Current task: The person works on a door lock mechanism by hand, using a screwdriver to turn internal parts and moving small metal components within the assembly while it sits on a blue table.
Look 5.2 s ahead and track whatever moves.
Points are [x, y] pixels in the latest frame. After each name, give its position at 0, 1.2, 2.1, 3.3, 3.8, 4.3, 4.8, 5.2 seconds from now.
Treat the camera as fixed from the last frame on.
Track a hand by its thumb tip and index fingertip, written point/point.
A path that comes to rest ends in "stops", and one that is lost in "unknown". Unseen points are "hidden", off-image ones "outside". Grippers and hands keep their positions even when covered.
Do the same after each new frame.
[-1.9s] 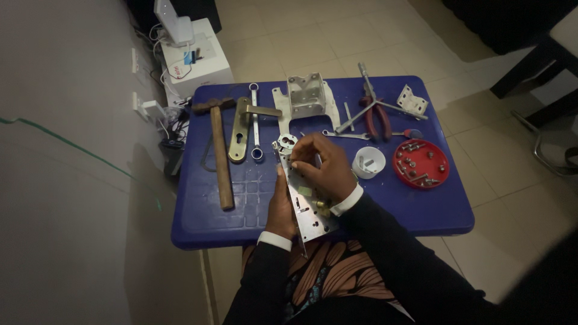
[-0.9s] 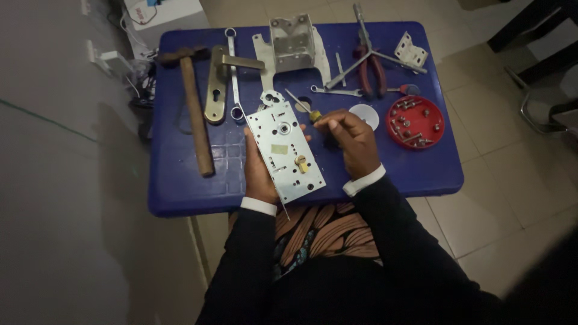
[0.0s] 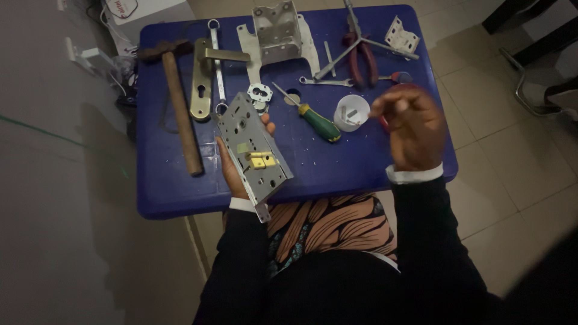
silver mortise lock body with brass cylinder: [253, 151] [265, 150] [272, 150] [271, 150] [268, 151] stops
left hand: [214, 138]/[248, 114] [218, 137]/[259, 113] [227, 137]/[271, 116] [222, 136]/[267, 114] [220, 138]/[264, 114] stops
right hand: [400, 100]/[391, 99] [306, 165]/[303, 159] [315, 162]/[316, 157] [326, 154]/[323, 150] [323, 165]/[320, 159] [327, 224]/[319, 212] [320, 219]/[317, 209] [319, 217]/[319, 213]

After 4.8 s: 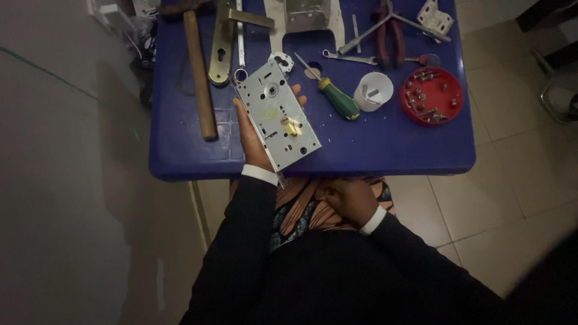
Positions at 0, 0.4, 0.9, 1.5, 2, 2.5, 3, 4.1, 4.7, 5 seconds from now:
silver mortise lock body with brass cylinder: [277, 116] [279, 118] [276, 111] [276, 101] [282, 103] stops
small metal screw: hidden hidden hidden [327, 114] [305, 113] [292, 105] stops
left hand: [233, 99]/[276, 82] [234, 101]/[277, 83] [226, 91]/[275, 72] [230, 69]/[279, 64] [243, 71]/[278, 74] stops
right hand: [326, 196]/[324, 186] [325, 194]/[325, 191] [356, 180]/[352, 180] [333, 117]/[331, 111] [309, 116]/[308, 108] [297, 110]/[296, 101] [294, 108]/[294, 97] [295, 110]/[297, 104] stops

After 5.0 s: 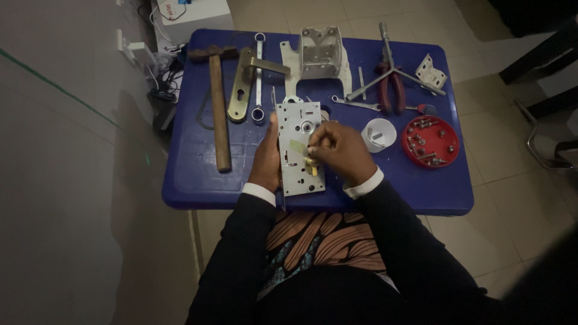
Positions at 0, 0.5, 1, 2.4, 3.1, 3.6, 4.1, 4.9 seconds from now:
silver mortise lock body with brass cylinder: [301, 149] [300, 149] [301, 148] [305, 144] [310, 141] stops
green and yellow screwdriver: [334, 122] [334, 122] [334, 122] [334, 122] [340, 128] [352, 108] [390, 90] [377, 120]
small metal screw: [309, 149] [309, 149] [309, 146] hidden hidden hidden hidden [318, 137]
left hand: [270, 119]/[294, 120] [270, 120]/[294, 120] [269, 120]/[290, 120] [266, 121]/[302, 114] [273, 112]/[311, 109] stops
right hand: [311, 154]/[315, 147] [312, 153]/[314, 148] [316, 148]/[316, 144] [361, 146]/[353, 115] [359, 159]/[353, 138] [370, 121]/[368, 108] [418, 94]/[407, 79] [387, 110]/[382, 106]

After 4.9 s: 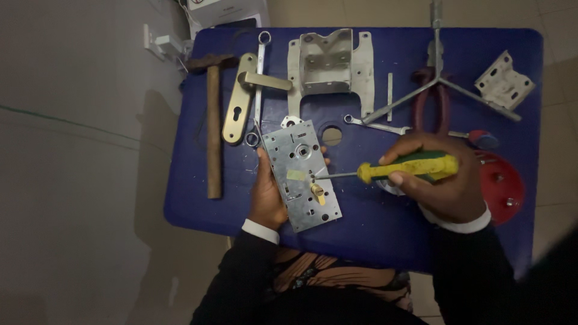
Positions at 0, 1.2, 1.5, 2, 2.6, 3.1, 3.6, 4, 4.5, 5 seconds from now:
green and yellow screwdriver: [387, 171] [382, 172] [381, 172] [381, 173] [380, 174] [386, 184] [380, 198] [379, 202] [376, 202] [374, 204]
right hand: [391, 176]/[390, 163] [383, 177]/[383, 165] [382, 179]/[383, 167] [381, 180]/[382, 167] [381, 182]/[382, 167] [396, 192]/[395, 178] [383, 215]/[387, 196] [377, 220]/[384, 201] [373, 224]/[379, 206] [370, 229]/[376, 210]

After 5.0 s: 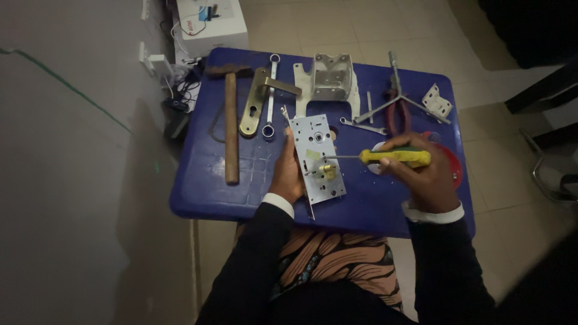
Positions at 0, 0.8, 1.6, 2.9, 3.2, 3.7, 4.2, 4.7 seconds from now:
right hand: [385, 160]/[385, 151] [390, 159]/[389, 149] [387, 160]/[386, 151] [400, 139]/[408, 129] [402, 143]/[396, 133] [395, 152]/[399, 130] [394, 159]/[398, 139] [396, 149]/[392, 145]

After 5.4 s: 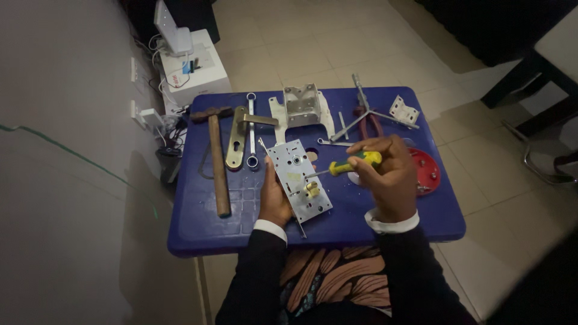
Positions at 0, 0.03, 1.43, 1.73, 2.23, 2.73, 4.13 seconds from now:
right hand: [353, 159]/[365, 151] [354, 159]/[364, 151] [349, 161]/[351, 153] [354, 164]/[347, 160] [354, 160]/[350, 145] [347, 151]/[362, 145] [346, 158]/[342, 153]

